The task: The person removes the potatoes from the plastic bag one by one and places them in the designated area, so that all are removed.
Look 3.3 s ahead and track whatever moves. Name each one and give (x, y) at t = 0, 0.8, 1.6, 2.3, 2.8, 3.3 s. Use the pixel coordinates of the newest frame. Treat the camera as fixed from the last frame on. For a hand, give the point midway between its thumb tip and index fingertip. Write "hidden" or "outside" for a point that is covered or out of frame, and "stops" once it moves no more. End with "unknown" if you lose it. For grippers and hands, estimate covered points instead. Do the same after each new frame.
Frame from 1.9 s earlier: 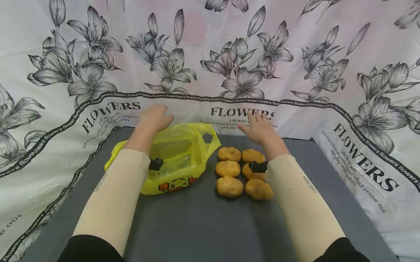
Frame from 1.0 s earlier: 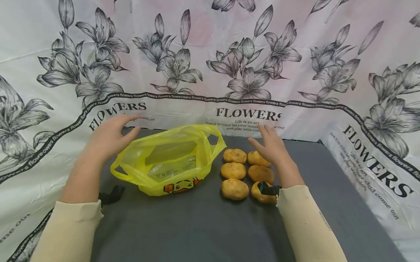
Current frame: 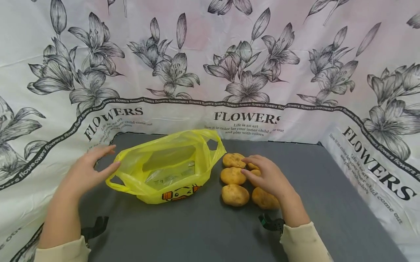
pale potato: (235, 195) (235, 195) (233, 194) (233, 194) (234, 191) (232, 186)
left hand: (123, 154) (116, 175) (113, 168) stops
right hand: (244, 166) (240, 178) (241, 194) (243, 196) (241, 192) (240, 185)

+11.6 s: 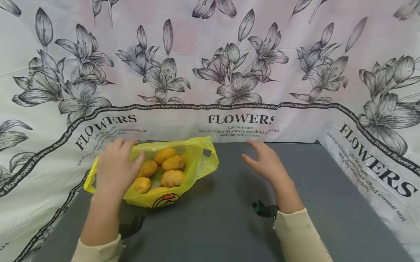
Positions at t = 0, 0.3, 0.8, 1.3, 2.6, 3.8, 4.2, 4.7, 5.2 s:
pale potato: (173, 178) (173, 178) (173, 178) (173, 178) (172, 177) (175, 175) (178, 169) (188, 164) (202, 157)
left hand: (145, 148) (114, 161) (110, 163) (106, 160) (111, 165) (116, 166) stops
right hand: (246, 146) (243, 149) (214, 160) (189, 163) (182, 175) (184, 173) (187, 169) (199, 162) (213, 156)

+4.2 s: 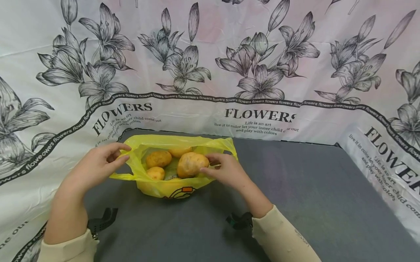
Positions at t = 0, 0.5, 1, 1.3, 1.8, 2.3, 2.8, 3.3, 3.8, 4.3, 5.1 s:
pale potato: (194, 163) (206, 158) (222, 152) (231, 150) (247, 146) (254, 145) (254, 148) (251, 153) (249, 158) (247, 161) (247, 161)
right hand: (205, 163) (219, 158) (234, 152) (244, 150) (258, 147) (265, 146) (266, 149) (263, 154) (260, 158) stops

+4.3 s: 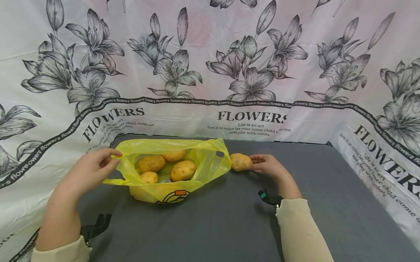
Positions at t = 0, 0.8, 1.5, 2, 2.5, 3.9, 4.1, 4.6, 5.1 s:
left hand: (126, 158) (126, 158) (126, 157) (127, 158) (127, 158) (134, 161) stops
right hand: (251, 161) (251, 161) (252, 146) (239, 144) (222, 153) (195, 164) (195, 165) (196, 166) (195, 170)

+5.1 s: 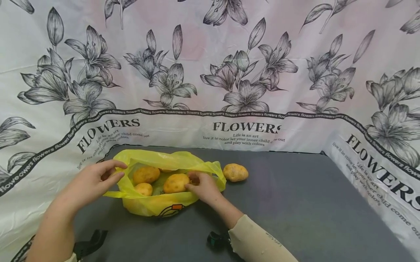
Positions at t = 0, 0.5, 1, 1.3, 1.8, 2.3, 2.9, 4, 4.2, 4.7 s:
yellow potato: (177, 183) (177, 186) (176, 187) (175, 188) (176, 188) (180, 182) (178, 181) (193, 173) (199, 169) (210, 162)
left hand: (131, 171) (128, 170) (126, 170) (127, 170) (128, 170) (129, 171) (130, 172) (126, 173) (124, 172) (122, 170)
right hand: (190, 179) (189, 183) (189, 183) (187, 184) (188, 184) (193, 177) (193, 176) (209, 168) (216, 164) (227, 158)

